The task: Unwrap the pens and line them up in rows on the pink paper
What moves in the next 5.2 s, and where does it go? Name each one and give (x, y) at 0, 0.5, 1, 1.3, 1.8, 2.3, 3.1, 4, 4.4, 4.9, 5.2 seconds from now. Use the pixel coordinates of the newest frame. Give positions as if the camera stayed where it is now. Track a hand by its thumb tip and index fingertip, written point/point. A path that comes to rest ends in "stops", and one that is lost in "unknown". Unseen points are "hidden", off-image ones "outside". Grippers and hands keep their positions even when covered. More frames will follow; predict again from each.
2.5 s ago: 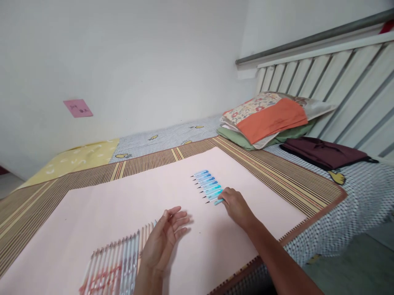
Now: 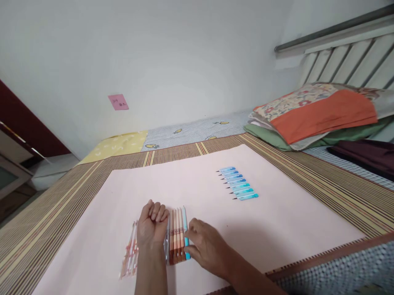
light blue pen barrel: (185, 221) (196, 212) (209, 215) (210, 207) (215, 204) (214, 208) (212, 206) (201, 198) (204, 198) (213, 205) (213, 204)
teal pen cap: (187, 248) (208, 224) (226, 203) (228, 193) (229, 190) (229, 189) (230, 190) (214, 203) (203, 219) (205, 231) (204, 231)
white pen refill: hidden hidden hidden hidden hidden hidden hidden (206, 188) (210, 188) (227, 196) (236, 190)
left hand: (156, 201)/(148, 215) (165, 197)/(159, 213) (203, 207)/(205, 206) (211, 210)/(212, 214) (214, 204)/(216, 214) (214, 203)/(215, 215) (208, 199)/(213, 213) (200, 199)/(206, 204) (203, 199)/(206, 204) (213, 205)/(212, 207) (211, 204)/(212, 207)
right hand: (186, 247)/(188, 245) (209, 230)/(203, 226) (222, 204)/(222, 202) (223, 194)/(219, 195) (218, 195)/(214, 199) (219, 195)/(214, 201) (220, 193)/(214, 198) (212, 199)/(210, 210) (203, 220)/(208, 245) (228, 194)/(223, 194) (244, 184)/(240, 186)

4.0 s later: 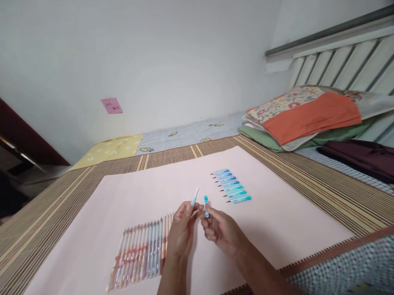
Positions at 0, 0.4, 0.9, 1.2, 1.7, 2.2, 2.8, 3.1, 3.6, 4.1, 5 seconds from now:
light blue pen barrel: (193, 203) (196, 203) (206, 209) (205, 208) (201, 205) (202, 205) (202, 204) (203, 205) (204, 205) (205, 206) (215, 209)
teal pen cap: (206, 207) (194, 225) (196, 238) (196, 238) (193, 235) (194, 235) (194, 235) (194, 235) (195, 236) (195, 236) (198, 240)
white pen refill: (196, 193) (201, 193) (217, 201) (226, 194) (246, 201) (246, 200) (243, 200) (243, 200) (241, 201) stops
left hand: (191, 204)/(198, 209) (194, 204)/(198, 209) (205, 210)/(204, 212) (203, 209)/(204, 212) (197, 206)/(201, 210) (199, 206)/(202, 210) (198, 207)/(202, 210) (199, 207)/(202, 210) (201, 207)/(203, 211) (202, 207)/(204, 211) (209, 211)/(210, 216)
right hand: (204, 203)/(202, 215) (194, 226)/(199, 252) (219, 198)/(215, 199) (235, 188)/(232, 190) (251, 193)/(253, 193) (254, 199)/(252, 198) (255, 200)/(255, 202) (254, 200)/(254, 202) (253, 200)/(255, 200) (252, 200)/(254, 200) (218, 209)/(215, 208)

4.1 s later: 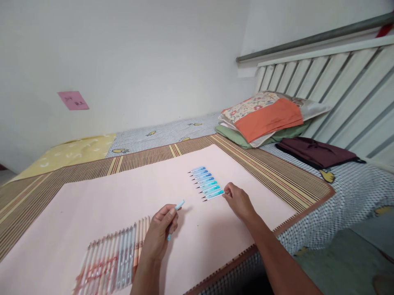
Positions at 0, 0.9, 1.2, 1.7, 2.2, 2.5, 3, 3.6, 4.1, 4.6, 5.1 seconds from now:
light blue pen barrel: (179, 206) (189, 207) (216, 199) stops
teal pen cap: (169, 238) (172, 241) (167, 239) (168, 238) (168, 238) (168, 239) (169, 239) (173, 226) (171, 226) (173, 232) (216, 202)
left hand: (175, 208)/(178, 211) (183, 211)/(185, 215) (174, 206)/(180, 208) (174, 206)/(180, 209) (175, 207)/(181, 209) (175, 207)/(181, 209) (175, 207)/(181, 210) (161, 201)/(175, 202) (160, 201)/(172, 201) (164, 202)/(179, 203) (161, 203)/(172, 201)
right hand: (224, 194)/(226, 194) (191, 207)/(190, 207) (217, 201)/(218, 197) (227, 198)/(220, 197) (227, 197)/(221, 197) (227, 196)/(222, 197) (227, 196)/(221, 197) (212, 197)/(208, 196) (220, 194)/(218, 192) (176, 231)/(172, 232) (222, 200)/(216, 203)

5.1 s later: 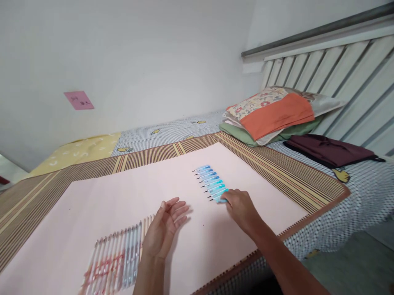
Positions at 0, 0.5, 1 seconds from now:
right hand: (228, 199)/(222, 202) (233, 196)/(229, 199) (232, 196)/(229, 198)

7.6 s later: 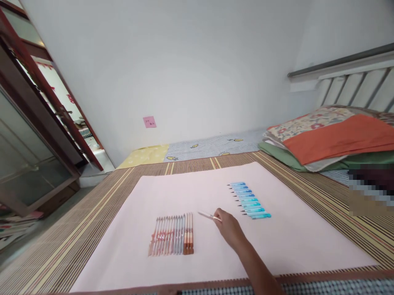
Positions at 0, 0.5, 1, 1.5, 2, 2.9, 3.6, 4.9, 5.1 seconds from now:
peach pen barrel: (206, 216) (209, 202) (209, 201) (212, 202) (211, 202) (205, 205) (199, 204) (207, 202) (208, 202)
brown-topped pen cap: (219, 220) (222, 205) (225, 191) (226, 189) (225, 190) (225, 193) (231, 196) (214, 214) (214, 215)
white pen refill: hidden hidden hidden hidden hidden (212, 203) (204, 197) (216, 196) (221, 193)
right hand: (216, 218)/(215, 221) (218, 201)/(220, 203) (216, 193)/(212, 197) (218, 194)/(213, 198) (217, 194)/(212, 198) (217, 194)/(212, 196) (222, 193)/(224, 196) (218, 192)/(217, 194) (227, 188)/(225, 189)

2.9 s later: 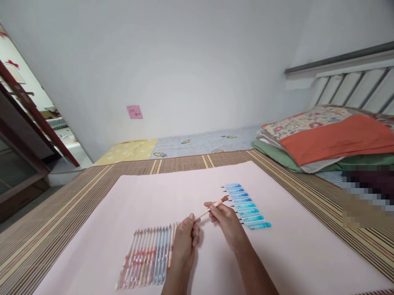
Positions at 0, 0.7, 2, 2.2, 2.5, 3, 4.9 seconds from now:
peach pen barrel: (196, 220) (188, 217) (199, 217) (200, 216) (196, 214) (198, 219) (202, 188)
brown-topped pen cap: (220, 202) (228, 205) (207, 230) (207, 231) (205, 229) (205, 231) (199, 227)
white pen refill: (204, 213) (194, 205) (210, 207) (217, 204) (227, 204) (214, 215) hidden
left hand: (193, 212)/(201, 221) (186, 210)/(192, 216) (195, 213)/(203, 222) (195, 214)/(202, 222) (191, 213)/(199, 220) (198, 215)/(198, 225) (188, 211)/(191, 213)
right hand: (211, 204)/(205, 204) (216, 202)/(219, 204) (213, 202)/(211, 204) (225, 198)/(222, 198) (242, 193)/(233, 194) (208, 216)/(205, 218) (210, 186)/(208, 187)

